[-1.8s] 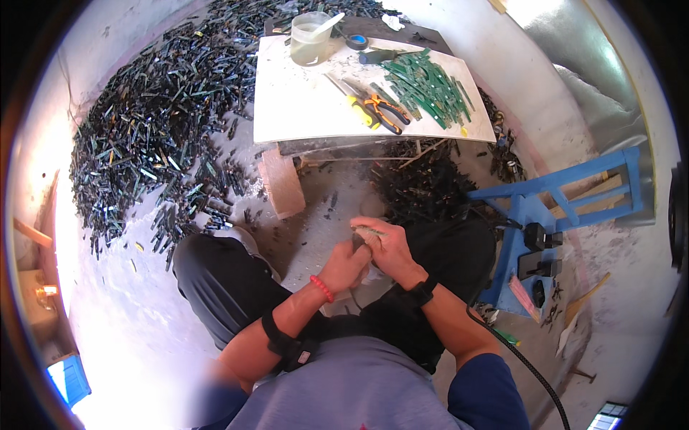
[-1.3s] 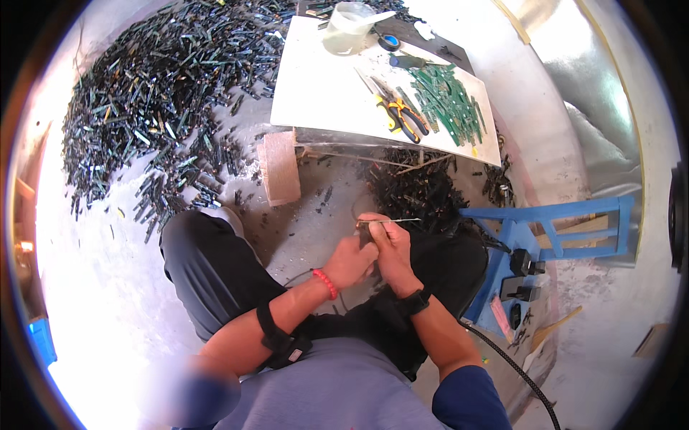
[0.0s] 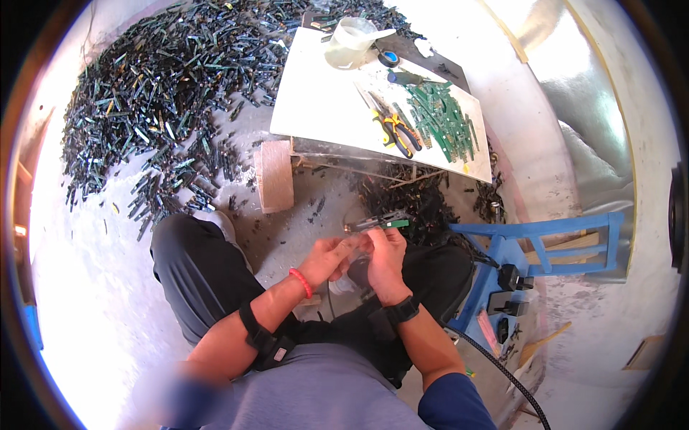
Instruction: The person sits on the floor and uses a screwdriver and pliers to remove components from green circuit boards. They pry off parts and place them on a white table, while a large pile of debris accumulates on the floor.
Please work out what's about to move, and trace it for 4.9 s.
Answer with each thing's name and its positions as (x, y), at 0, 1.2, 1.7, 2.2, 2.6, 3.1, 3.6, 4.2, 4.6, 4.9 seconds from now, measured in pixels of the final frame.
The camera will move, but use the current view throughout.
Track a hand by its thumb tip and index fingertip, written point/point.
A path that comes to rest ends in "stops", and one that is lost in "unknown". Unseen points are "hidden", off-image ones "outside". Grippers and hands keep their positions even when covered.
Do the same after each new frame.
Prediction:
green circuit board strip in black plastic casing: (377, 224) (340, 224) (347, 218) (340, 176) (332, 165) (332, 162) (327, 163) (327, 175) stops
orange and black long-nose pliers: (391, 121) (391, 121) (391, 121) (391, 121) (392, 126) (415, 133) (388, 167) (363, 188) (356, 189) (353, 188)
left hand: (354, 238)/(351, 258) (332, 225)/(334, 241) (347, 190)/(346, 220) (345, 142)/(345, 176) (336, 133)/(339, 166) (335, 132)/(338, 163) (331, 136)/(332, 164) (333, 151)/(331, 172) stops
right hand: (371, 227)/(367, 229) (353, 240)/(340, 254) (342, 229)/(329, 241) (399, 153)/(402, 146) (395, 150)/(405, 124) (429, 152)/(398, 141) (384, 195)/(373, 180) (365, 214)/(370, 202) (358, 215)/(359, 196) (354, 213)/(351, 197)

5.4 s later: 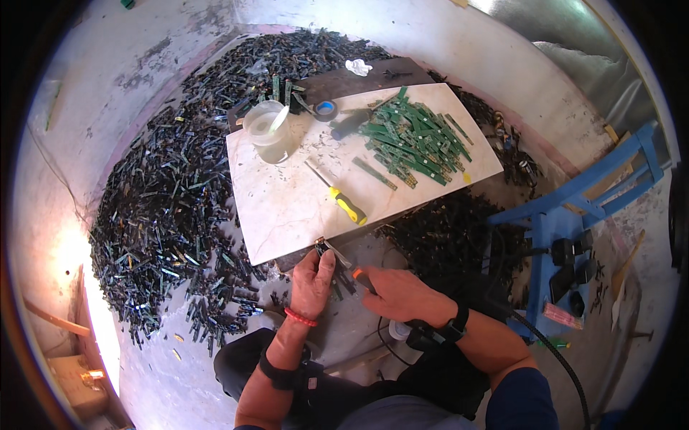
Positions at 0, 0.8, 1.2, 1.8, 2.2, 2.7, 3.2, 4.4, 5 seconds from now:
green circuit board strip in black plastic casing: (336, 271) (338, 275) (340, 284) (349, 313) (337, 295) (326, 314) (326, 299) (326, 272) (325, 270)
orange and black long-nose pliers: (357, 273) (359, 272) (368, 275) (392, 281) (383, 276) (399, 272) (379, 288) (357, 290) (361, 291)
left hand: (331, 252)/(330, 270) (330, 256)/(325, 273) (333, 265)/(332, 280) (347, 291)/(343, 312) (338, 273)/(348, 293) (329, 295)/(331, 317) (328, 281)/(335, 297) (332, 271)/(340, 290) (333, 273)/(341, 289)
right hand: (370, 295)/(366, 276) (371, 294)/(371, 274) (376, 294)/(378, 276) (407, 286)/(405, 276) (394, 289)/(395, 274) (411, 275)/(408, 262) (389, 306)/(385, 290) (365, 313)/(366, 292) (367, 313)/(366, 287)

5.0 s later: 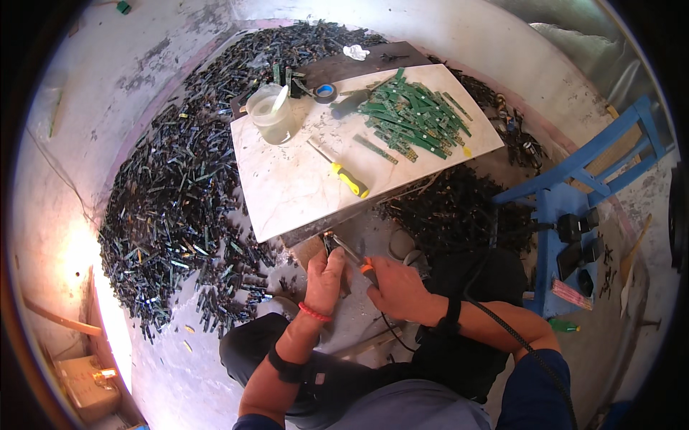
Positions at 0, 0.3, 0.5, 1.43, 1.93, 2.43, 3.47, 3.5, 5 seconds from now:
green circuit board strip in black plastic casing: (329, 246) (329, 247) (328, 247) (351, 293) (335, 331) (352, 349) (352, 338) (352, 339) (363, 367)
orange and black long-nose pliers: (366, 267) (366, 263) (366, 262) (405, 250) (426, 296) (386, 342) (388, 338) (389, 339) (401, 373)
left hand: (337, 248)/(346, 265) (337, 249)/(346, 264) (337, 248)/(346, 263) (359, 276)/(360, 298) (325, 321)/(344, 326) (344, 338)/(361, 345) (360, 339)/(371, 345) (360, 339)/(371, 345) (362, 361)/(371, 368)
right hand: (373, 289)/(371, 263) (374, 285)/(374, 259) (374, 285)/(376, 260) (422, 249)/(420, 239) (435, 318)/(430, 307) (396, 359)/(393, 341) (397, 354)/(396, 336) (398, 353)/(398, 337) (412, 390)/(402, 386)

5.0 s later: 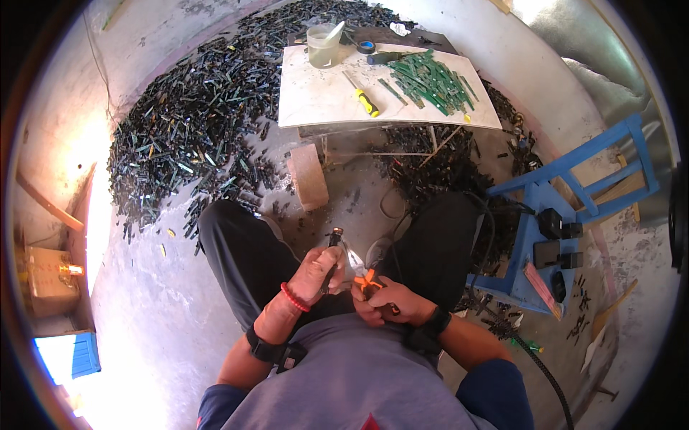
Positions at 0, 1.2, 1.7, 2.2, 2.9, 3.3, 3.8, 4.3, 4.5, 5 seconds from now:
green circuit board strip in black plastic casing: (332, 259) (331, 237) (332, 244) (329, 244) (322, 261) (325, 259) (325, 239) stops
orange and black long-nose pliers: (366, 279) (359, 265) (362, 263) (363, 263) (370, 270) (362, 266) (355, 263) stops
right hand: (372, 302)/(363, 297) (361, 284)/(365, 266) (370, 286)/(377, 275) (367, 283)/(369, 266) (376, 292)/(371, 289) (372, 286)/(370, 278) (361, 283)/(364, 270) (359, 285)/(365, 272) stops

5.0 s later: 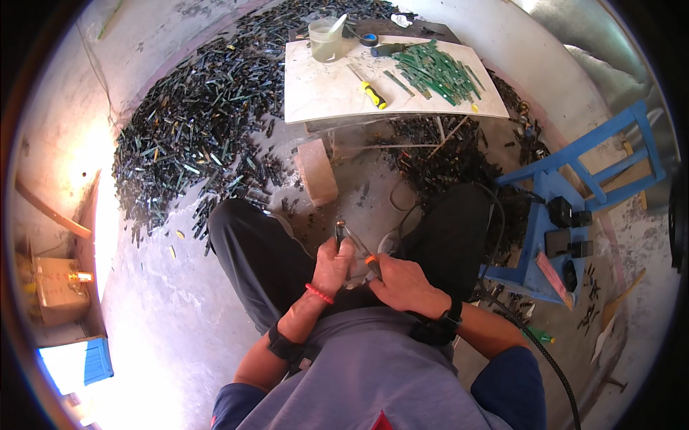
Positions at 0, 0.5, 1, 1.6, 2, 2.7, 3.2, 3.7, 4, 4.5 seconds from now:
green circuit board strip in black plastic casing: (339, 238) (340, 239) (339, 238) (333, 257) (335, 252) (334, 236) (335, 240) (335, 241) (336, 267) (327, 261)
orange and black long-nose pliers: (369, 259) (373, 258) (376, 256) (384, 260) (370, 262) (364, 259) (367, 259) (375, 256) (388, 248) (373, 260)
left hand: (348, 237)/(352, 254) (350, 243)/(351, 258) (348, 244)/(352, 261) (336, 240)/(342, 259) (338, 238)/(345, 256) (341, 238)/(347, 253) (346, 242)/(347, 258) (343, 248)/(347, 265) (338, 251)/(342, 271) (329, 241)/(335, 258)
right hand: (376, 281)/(382, 268) (381, 280)/(388, 268) (383, 272)/(386, 256) (387, 284)/(383, 280) (380, 281)/(376, 271) (370, 280)/(373, 267) (376, 280)/(380, 265) (385, 270)/(384, 253) (399, 256)/(398, 246) (384, 277)/(380, 269)

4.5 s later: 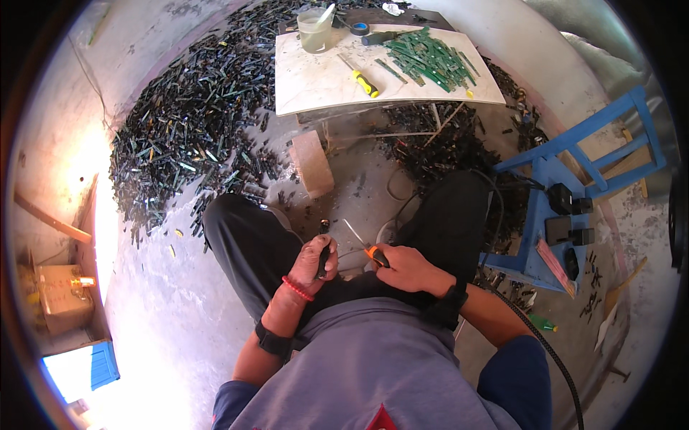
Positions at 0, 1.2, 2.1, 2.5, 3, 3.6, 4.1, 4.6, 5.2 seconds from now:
green circuit board strip in black plastic casing: (323, 253) (329, 233) (328, 234) (332, 236) (332, 237) (333, 241) (326, 252) (325, 249) (324, 232)
orange and black long-nose pliers: (370, 250) (361, 252) (362, 252) (361, 253) (362, 253) (378, 239) (369, 245) (360, 254) (355, 253)
left hand: (325, 233)/(331, 250) (336, 235)/(340, 250) (337, 236)/(339, 251) (340, 239)/(338, 248) (339, 241)/(337, 247) (338, 248)/(340, 264) (329, 236)/(335, 252) stops
right hand: (382, 268)/(378, 260) (368, 273)/(372, 259) (369, 272)/(375, 260) (370, 274)/(376, 260) (371, 274)/(374, 261) (390, 243)/(387, 233) (375, 266)/(368, 266) (368, 272)/(368, 262) (361, 275)/(365, 263)

